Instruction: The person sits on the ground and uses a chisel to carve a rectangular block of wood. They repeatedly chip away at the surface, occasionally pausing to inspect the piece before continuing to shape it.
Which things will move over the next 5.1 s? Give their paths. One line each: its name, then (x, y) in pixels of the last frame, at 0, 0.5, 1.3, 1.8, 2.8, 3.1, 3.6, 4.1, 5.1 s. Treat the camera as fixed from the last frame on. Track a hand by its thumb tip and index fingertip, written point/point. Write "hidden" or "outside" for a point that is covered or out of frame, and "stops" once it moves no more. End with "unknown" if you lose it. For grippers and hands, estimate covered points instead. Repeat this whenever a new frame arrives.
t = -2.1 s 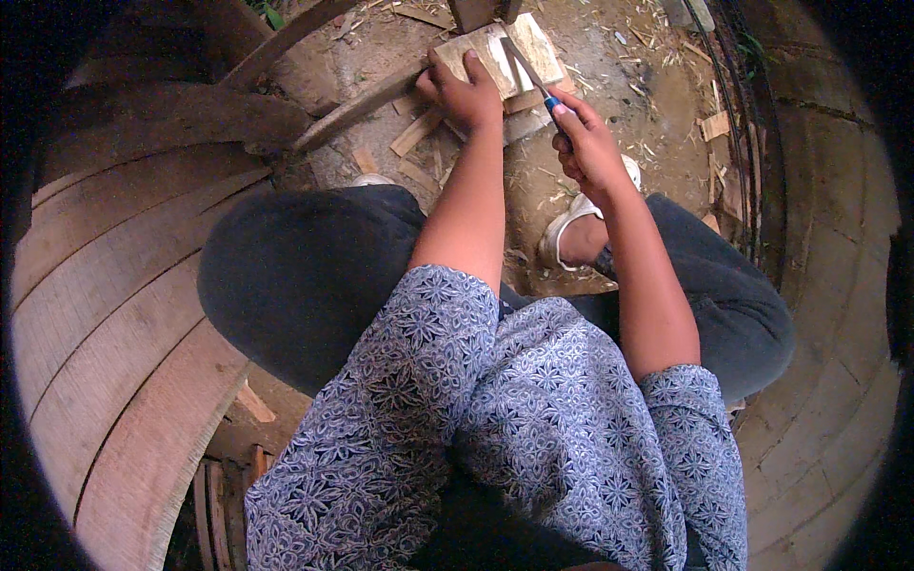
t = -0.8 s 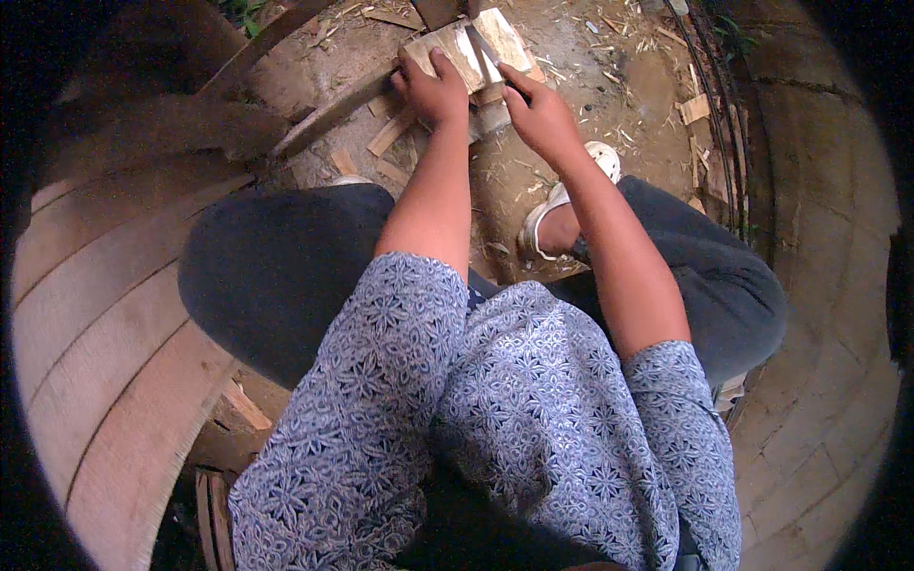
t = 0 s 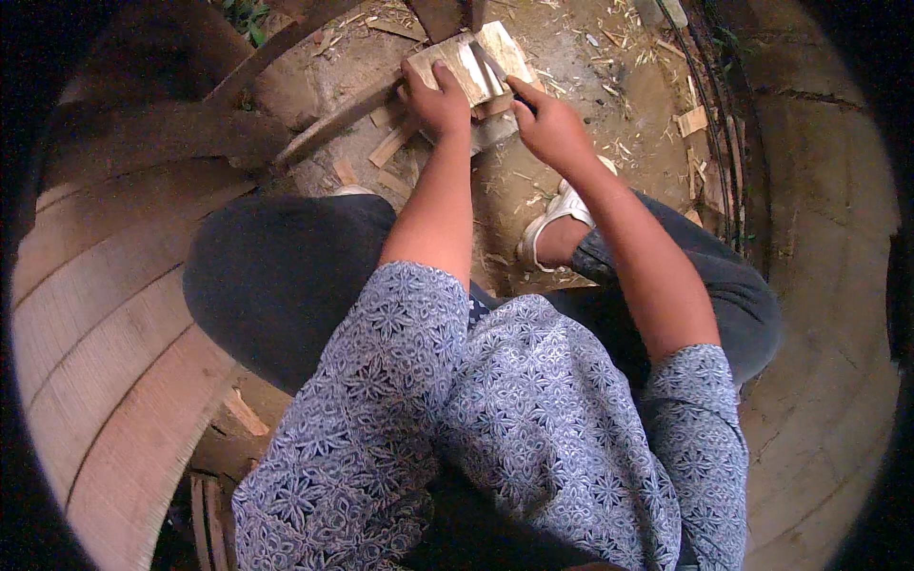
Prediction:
blue-handled chisel: (508, 84) (503, 83) (503, 84) (495, 80) (501, 80) (497, 75) (509, 62) (504, 48) (512, 93)
right hand: (513, 103)/(510, 78) (508, 100)/(504, 77) (505, 103)/(504, 80) (500, 97)/(498, 76) (502, 88)/(498, 74) (493, 86)/(494, 66) (515, 72)/(509, 61) (509, 58)/(500, 47) (522, 108)/(513, 87)

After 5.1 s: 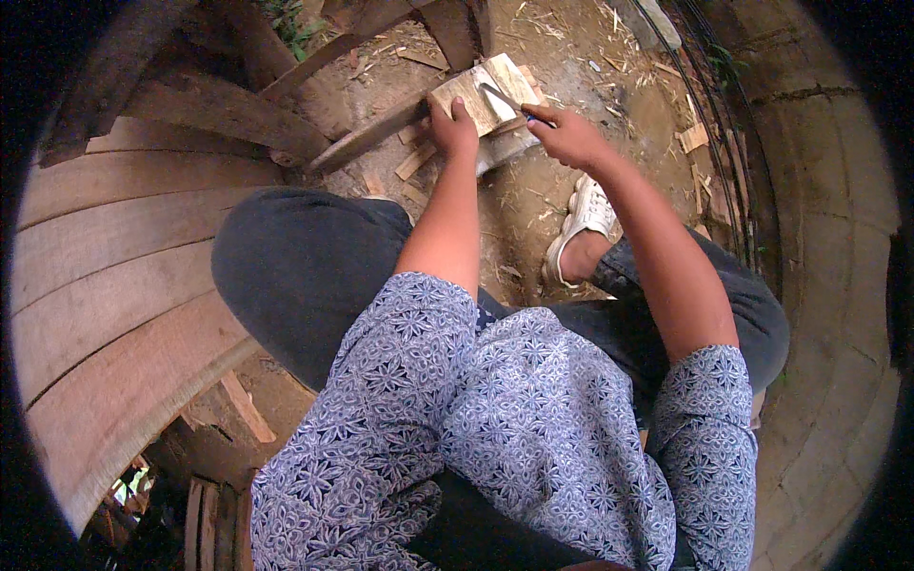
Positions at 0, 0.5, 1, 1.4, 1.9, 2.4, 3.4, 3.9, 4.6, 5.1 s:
blue-handled chisel: (523, 111) (512, 123) (501, 113) (561, 111) (639, 84) (599, 55) (591, 67) (601, 71) (522, 77) (507, 51)
grooved rectangular wood block: (484, 97) (476, 89) (477, 91) (489, 88) (524, 71) (536, 79) (527, 75) (534, 78) (478, 129) (492, 117)
left hand: (459, 99)/(427, 92) (459, 102)/(430, 95) (463, 102)/(429, 94) (505, 103)/(465, 75) (521, 108)/(500, 74) (486, 95)/(478, 77) (478, 83)/(471, 81) (471, 79)/(470, 80) (478, 83)/(475, 70) (477, 97)/(475, 97)
right hand: (531, 124)/(524, 107) (516, 139)/(515, 123) (501, 127)/(503, 111) (569, 122)/(561, 110) (666, 112)/(646, 95) (618, 75)/(596, 61) (614, 85)/(590, 61) (627, 93)/(606, 77) (580, 85)/(539, 59) (535, 63)/(501, 44)

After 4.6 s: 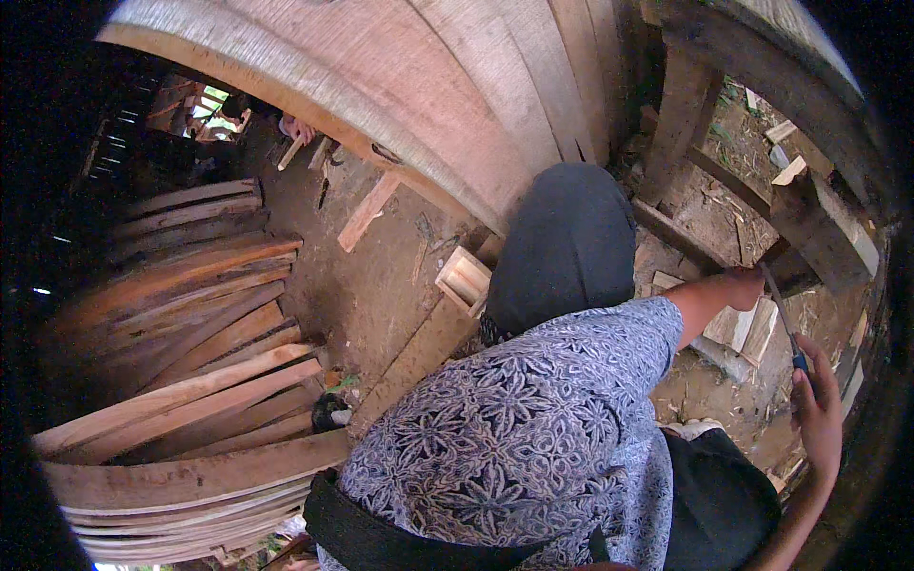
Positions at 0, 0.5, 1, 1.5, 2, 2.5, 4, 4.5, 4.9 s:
blue-handled chisel: (791, 340) (802, 320) (779, 320) (766, 311) (770, 317) (781, 329) (801, 426) (822, 425) (811, 414)
grooved rectangular wood block: (741, 325) (759, 334) (745, 324) (744, 323) (755, 337) (752, 329) (756, 371) (760, 405) (761, 428)
left hand: (752, 300)/(759, 291) (743, 305)/(742, 303) (723, 324)/(733, 289) (735, 322)/(727, 291) (748, 344)/(746, 328) (747, 368)/(746, 322) (765, 360)/(771, 351) (715, 421)/(700, 415) (572, 543)/(561, 565)
right hand: (801, 379)/(804, 344) (802, 343)/(803, 314) (789, 350)/(787, 323) (779, 340)/(774, 308) (782, 343)/(778, 313) (791, 356)/(789, 324) (783, 446)/(795, 429) (791, 441)/(807, 425) (783, 437)/(805, 424)

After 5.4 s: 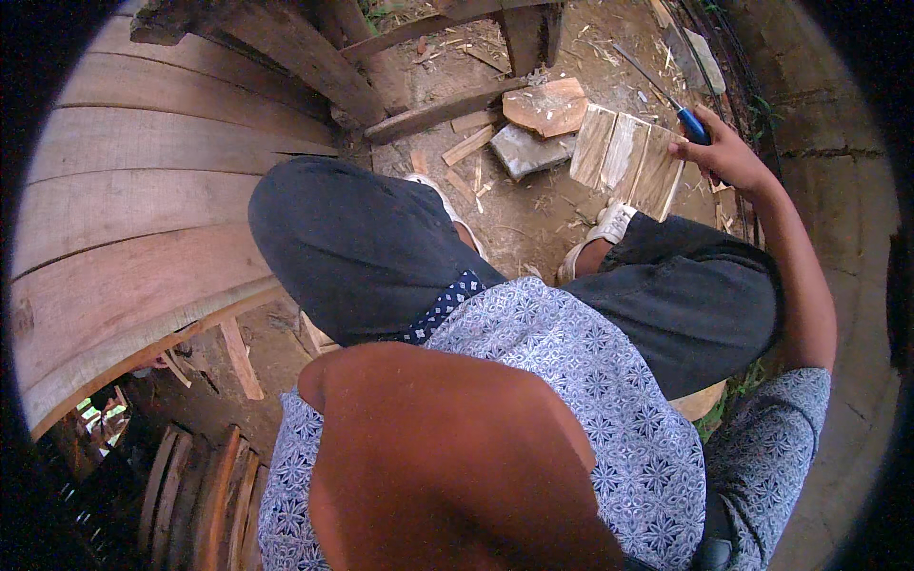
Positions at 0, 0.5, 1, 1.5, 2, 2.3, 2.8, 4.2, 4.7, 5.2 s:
blue-handled chisel: (674, 104) (669, 107) (654, 112) (649, 97) (664, 135) (686, 158) (685, 180) (540, 105) (537, 97) (535, 97)
grooved rectangular wood block: (627, 160) (614, 162) (601, 174) (596, 141) (538, 122) (541, 113) (536, 102) (540, 92) stops
left hand: outside outside/(607, 529) (567, 131)/(568, 134) (580, 163)/(561, 128) (508, 104)/(517, 112) (503, 92)/(509, 99) (503, 81)/(494, 92) (589, 111)/(574, 129) (583, 105)/(565, 125) (584, 106)/(565, 123)
right hand: (670, 149)/(681, 118) (668, 151)/(675, 123) (660, 157)/(663, 141) (657, 154)/(655, 119) (674, 169)/(679, 161) (690, 186)/(697, 183) (690, 203)/(700, 201) (564, 146)/(559, 146) (556, 139)/(553, 138) (551, 141)/(550, 144)

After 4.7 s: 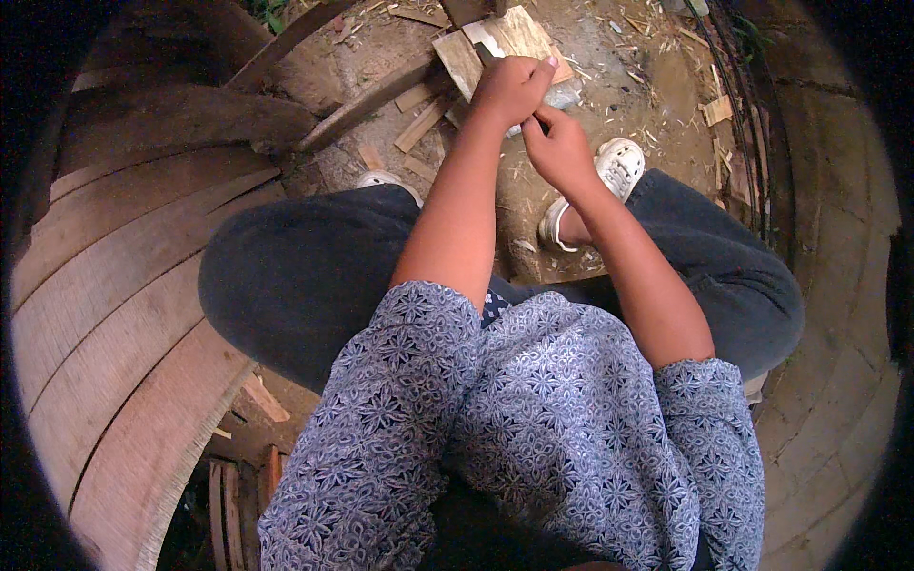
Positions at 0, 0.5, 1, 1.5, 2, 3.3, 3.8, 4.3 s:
blue-handled chisel: (491, 61) (489, 61) (485, 60) (485, 61) (516, 96) (526, 106) (530, 109) (509, 105)
left hand: (554, 63)/(534, 88) (557, 65)/(534, 85) (547, 59)/(525, 85) (557, 66)/(536, 85) (539, 45)/(519, 66) (559, 66)/(535, 80) (559, 64)/(535, 82) (538, 54)/(518, 69)
right hand: (527, 115)/(521, 111) (520, 117)/(519, 116) (517, 117)/(515, 113) (519, 117)/(520, 116) (504, 92)/(502, 91) (519, 110)/(514, 109) (527, 114)/(518, 108) (506, 106)/(501, 102)

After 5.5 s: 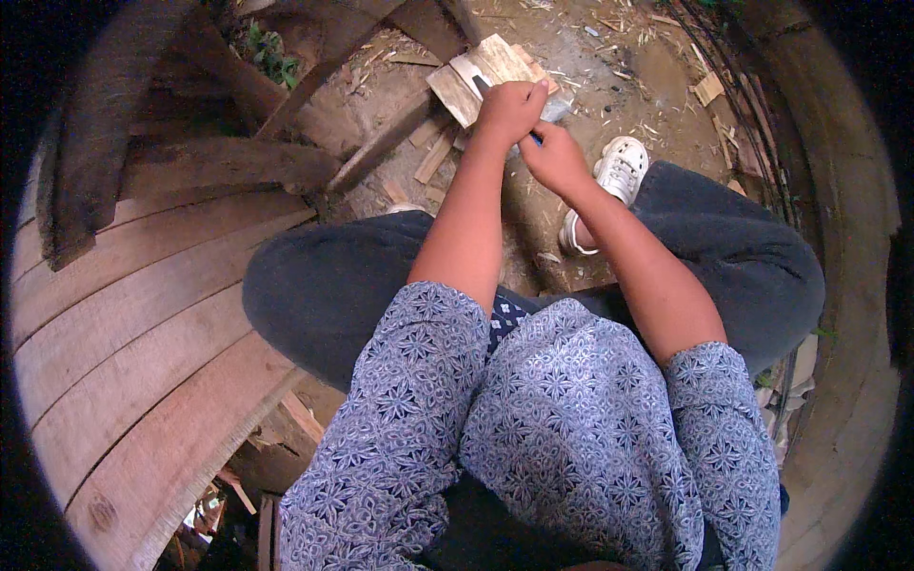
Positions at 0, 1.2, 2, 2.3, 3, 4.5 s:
blue-handled chisel: (526, 130) (517, 138) (510, 118) (524, 123) (515, 119) (506, 113)
left hand: (546, 84)/(531, 101) (540, 80)/(525, 108) (521, 55)/(510, 89) (523, 60)/(523, 96) (532, 62)/(516, 86) (526, 58)/(517, 81)
right hand: (521, 134)/(519, 130) (522, 131)/(519, 124) (518, 107)/(510, 105) (550, 118)/(528, 115) (523, 118)/(513, 113) (511, 113)/(513, 112)

